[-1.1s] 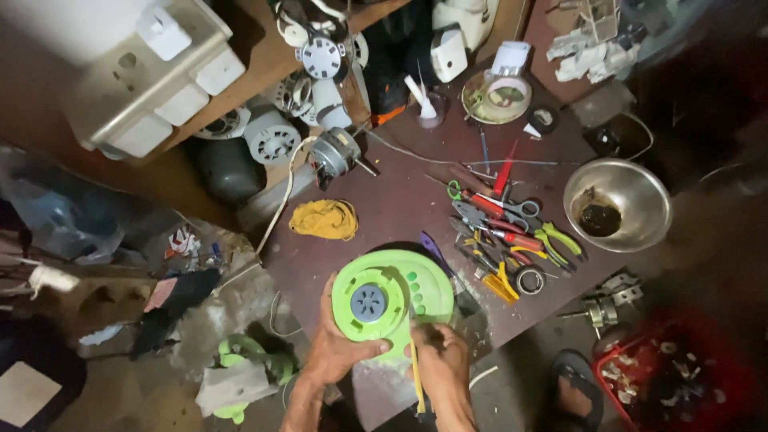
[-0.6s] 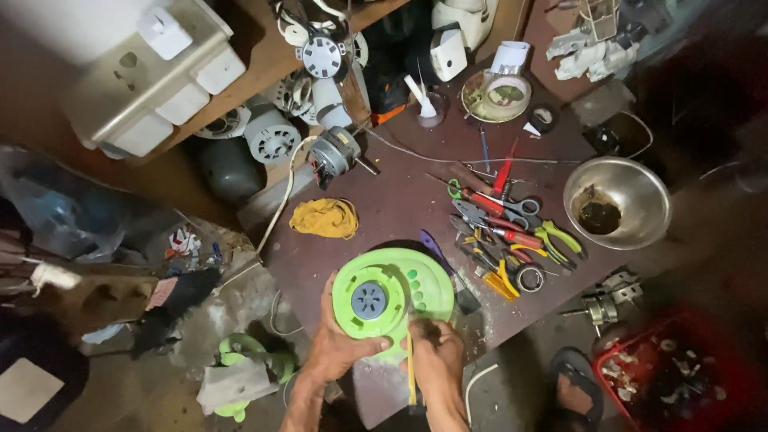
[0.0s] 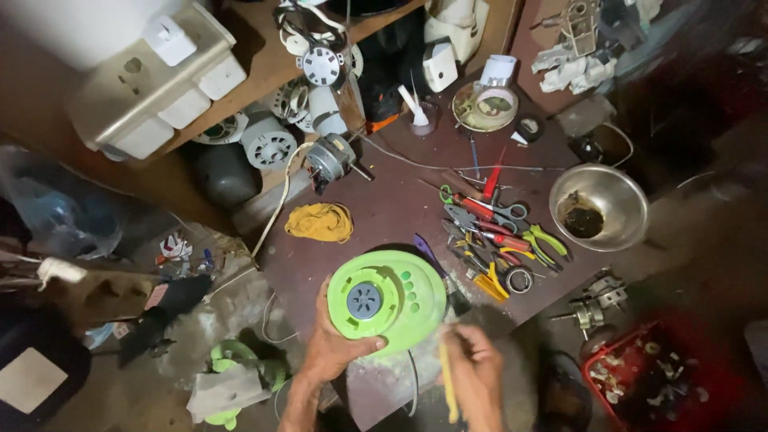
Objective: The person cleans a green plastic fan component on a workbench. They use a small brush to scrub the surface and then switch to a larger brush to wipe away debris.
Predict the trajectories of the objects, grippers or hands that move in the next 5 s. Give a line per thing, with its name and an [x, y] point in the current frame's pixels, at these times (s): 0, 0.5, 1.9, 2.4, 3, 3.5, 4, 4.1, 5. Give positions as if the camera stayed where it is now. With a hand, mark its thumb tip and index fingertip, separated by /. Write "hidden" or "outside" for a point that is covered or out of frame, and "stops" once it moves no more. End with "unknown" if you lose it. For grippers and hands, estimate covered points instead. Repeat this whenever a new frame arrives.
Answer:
green plastic appliance base: [386, 300] [381, 303] [376, 323] [320, 301] [334, 308] [334, 306] [347, 320] [351, 320] [344, 329]
small yellow-handled brush: [448, 377] hidden hidden hidden [455, 284] stops
purple-handled paintbrush: [434, 265] [434, 265] hidden [424, 252] [365, 273] [407, 307] [421, 265] [403, 270] [442, 308]
left hand: [383, 343]/[329, 277] [347, 310]/[318, 316] [369, 360]/[355, 349] [287, 333]/[287, 305] [317, 335]/[300, 317] [304, 333]/[298, 308] [290, 344]/[312, 317] [294, 345]/[317, 317] [298, 351]/[309, 312]
right hand: [444, 335]/[442, 331] [445, 270]/[446, 282] [446, 253]/[409, 240] [436, 274]/[438, 282] [357, 282]/[354, 280] [398, 315]/[392, 311] [400, 277]/[398, 267] [387, 279]/[387, 270] [431, 317]/[423, 308]

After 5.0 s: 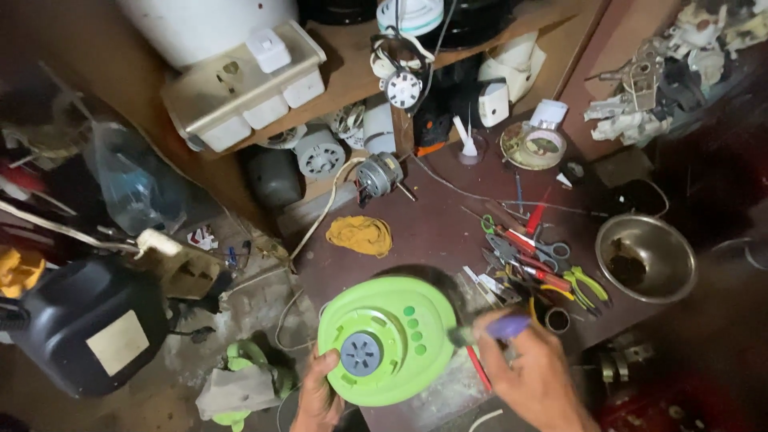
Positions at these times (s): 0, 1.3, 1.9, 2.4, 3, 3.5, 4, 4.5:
green plastic appliance base: [386, 340] [405, 342] [413, 339] [401, 338] stops
purple-handled paintbrush: [492, 330] [508, 289] stops
left hand: [340, 356]/[350, 320] [366, 326]/[381, 302] [351, 295]/[350, 294] [307, 326]/[304, 327] [347, 374]/[343, 390] [345, 365]/[352, 381] stops
right hand: [483, 338]/[474, 328] [466, 376]/[468, 342] [462, 376]/[464, 352] [516, 326]/[506, 310] [515, 310]/[512, 290] [491, 366]/[490, 336] [458, 360]/[455, 347] [451, 366]/[450, 355]

